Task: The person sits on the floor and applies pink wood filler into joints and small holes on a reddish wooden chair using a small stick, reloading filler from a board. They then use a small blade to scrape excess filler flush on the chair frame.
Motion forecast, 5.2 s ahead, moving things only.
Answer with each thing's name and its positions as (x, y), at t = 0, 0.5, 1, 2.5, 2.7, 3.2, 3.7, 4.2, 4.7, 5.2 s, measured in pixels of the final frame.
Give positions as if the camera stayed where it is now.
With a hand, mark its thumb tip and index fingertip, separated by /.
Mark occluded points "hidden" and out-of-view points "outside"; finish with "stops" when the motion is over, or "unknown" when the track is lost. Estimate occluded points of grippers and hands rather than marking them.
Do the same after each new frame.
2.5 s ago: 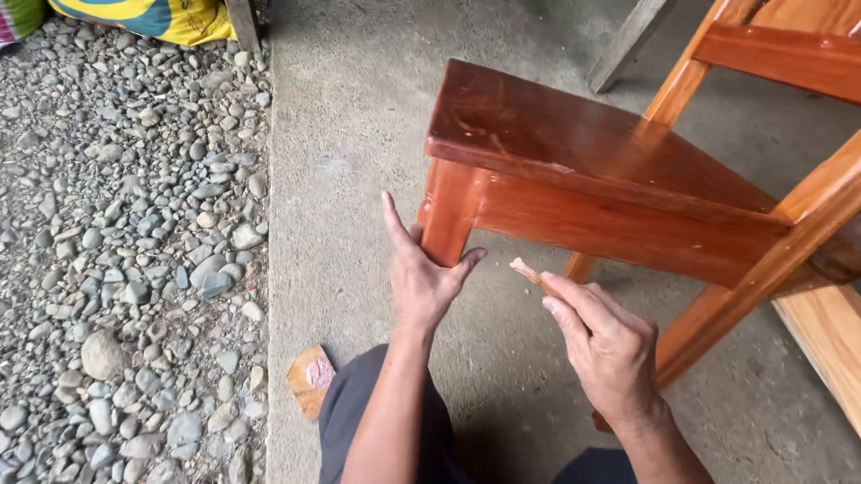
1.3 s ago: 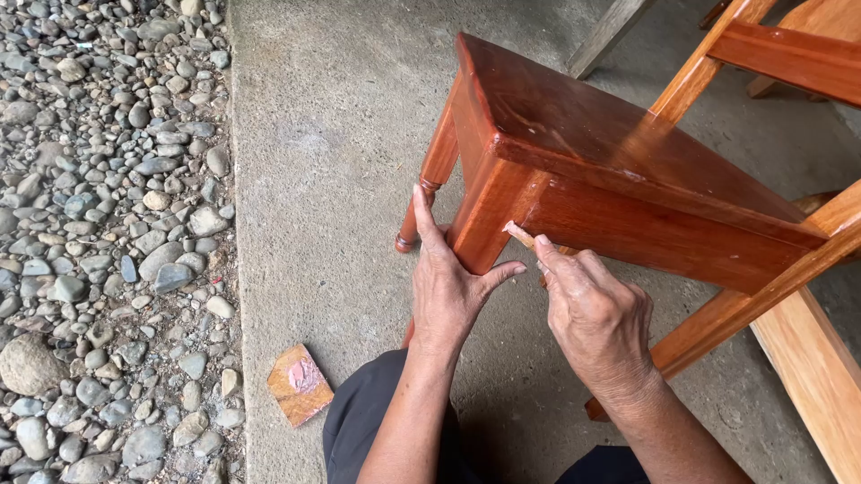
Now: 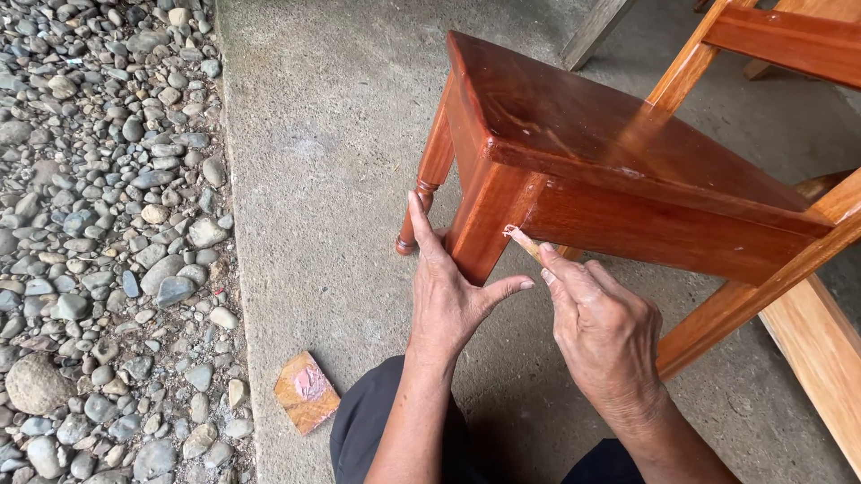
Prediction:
small wooden filler stick: (525, 242) (525, 238) (528, 238) (589, 303) (583, 305) (631, 301) (621, 273) (609, 248) (628, 246) (618, 247)
reddish wooden chair: (635, 177) (645, 174) (653, 179) (666, 171) (669, 173) (633, 164) (620, 149) (650, 155) (646, 152) (633, 154)
left hand: (534, 286)/(401, 197) (540, 289)/(407, 197) (542, 290)/(411, 196) (520, 268)/(407, 197) (524, 268)/(410, 195) (516, 268)/(408, 203) (510, 261)/(382, 203) (521, 264)/(406, 195) (517, 261)/(402, 193) (513, 263)/(397, 199)
right hand: (544, 279)/(546, 246) (545, 275)/(546, 242) (548, 273)/(548, 243) (600, 332)/(602, 303) (593, 336)/(594, 308) (647, 326)/(639, 304) (638, 300)/(636, 276) (617, 274)/(619, 253) (634, 271)/(641, 244) (637, 286)/(635, 254)

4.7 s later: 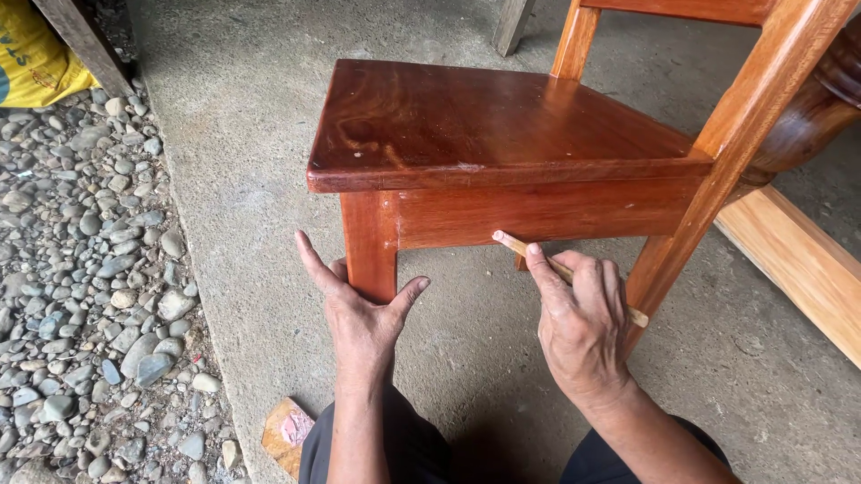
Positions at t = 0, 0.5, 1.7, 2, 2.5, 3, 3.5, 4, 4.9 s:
small wooden filler stick: (522, 249) (514, 251) (511, 251) (510, 252) (508, 249) (489, 249) (648, 269) (658, 228) (651, 207)
reddish wooden chair: (525, 151) (514, 155) (520, 157) (517, 160) (513, 157) (506, 155) (492, 167) (467, 174) (465, 174)
left hand: (425, 281)/(289, 239) (422, 283)/(284, 245) (425, 284)/(287, 244) (423, 284)/(285, 247) (419, 283)/(283, 245) (417, 283)/(282, 246) (405, 299)/(275, 260) (391, 307)/(266, 277) (387, 309)/(262, 278)
right hand: (535, 272)/(531, 246) (541, 288)/(529, 256) (538, 283)/(526, 256) (537, 283)/(525, 257) (538, 279)/(522, 252) (525, 276)/(517, 253) (661, 295)/(664, 269) (665, 257)/(666, 233) (650, 240)/(656, 219)

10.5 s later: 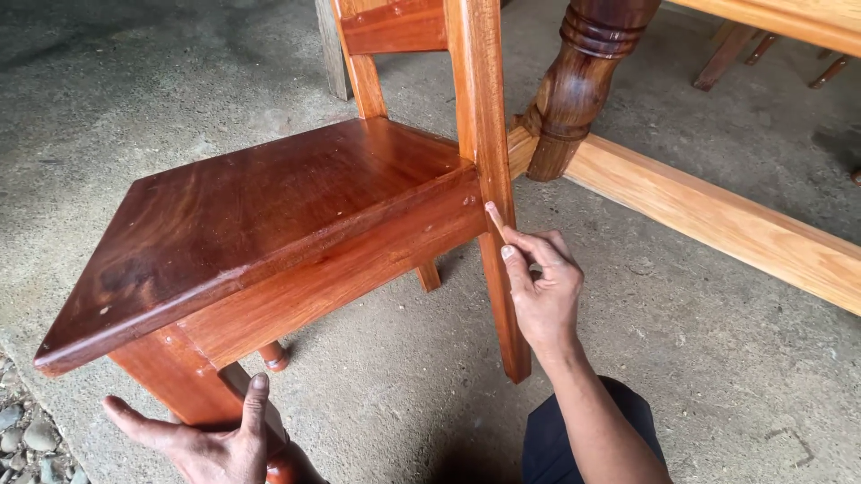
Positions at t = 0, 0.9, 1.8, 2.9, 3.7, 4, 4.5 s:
right hand: (505, 250)/(505, 232) (499, 249)/(495, 239) (491, 245)/(487, 236) (508, 240)/(500, 229) stops

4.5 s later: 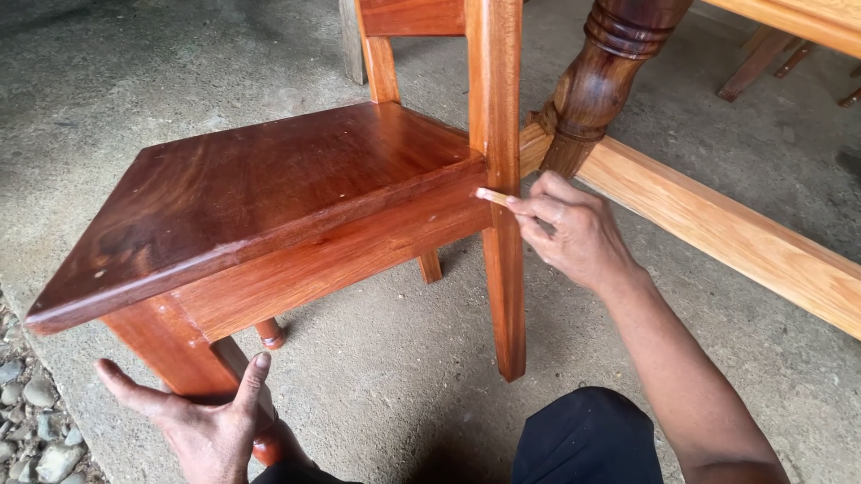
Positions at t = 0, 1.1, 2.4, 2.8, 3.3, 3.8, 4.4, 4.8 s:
small wooden filler stick: (494, 198) (450, 252) (432, 248) (434, 246) (430, 253) (440, 257) (433, 249) (436, 259)
reddish wooden chair: (323, 200) (330, 204) (323, 205) (324, 201) (321, 210) (317, 209) (318, 211) (291, 223)
left hand: (264, 363)/(98, 368) (272, 357)/(88, 356) (264, 360)/(89, 359) (265, 358)/(89, 361) (263, 361)/(95, 363) (263, 363)/(92, 368) (269, 363)/(107, 371) (253, 372)/(83, 386)
right hand: (515, 220)/(511, 213) (452, 279)/(452, 253) (446, 284)/(440, 253) (449, 286)/(441, 250) (448, 283)/(438, 251) (456, 288)/(450, 259) (452, 280)/(443, 250) (458, 294)/(445, 258)

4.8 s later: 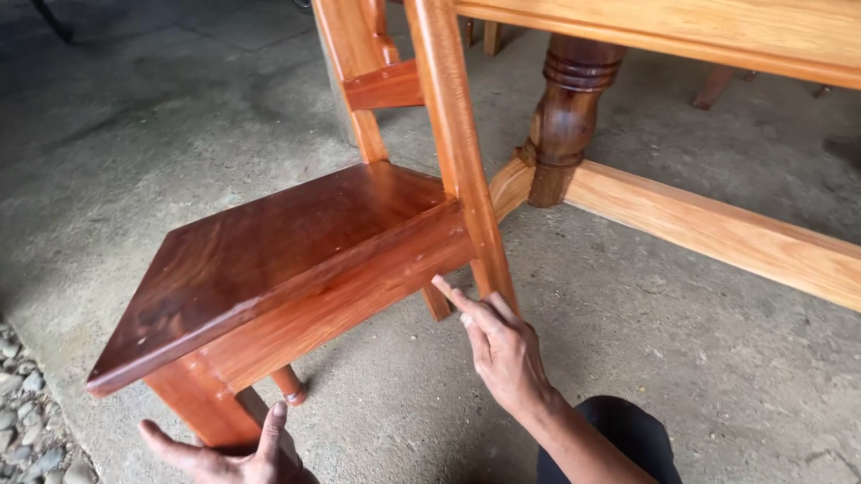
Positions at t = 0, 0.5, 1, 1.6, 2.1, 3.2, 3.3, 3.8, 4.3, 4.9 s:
small wooden filler stick: (444, 286) (439, 345) (430, 358) (322, 331) (316, 319) (307, 313) (309, 315) (309, 316) (324, 316) (309, 314)
reddish wooden chair: (316, 265) (322, 258) (359, 236) (338, 247) stops
left hand: (287, 401)/(145, 417) (289, 399)/(148, 402) (292, 376)/(145, 373) (286, 376)/(135, 368) (288, 375)/(145, 360) stops
right hand: (467, 318)/(452, 285) (467, 360)/(451, 338) (448, 378)/(440, 356) (344, 355)/(335, 330) (338, 342)/(324, 321) (333, 344)/(322, 320) (334, 344)/(323, 321) (335, 340)/(324, 318) (352, 337)/(340, 317) (335, 336)/(324, 316)

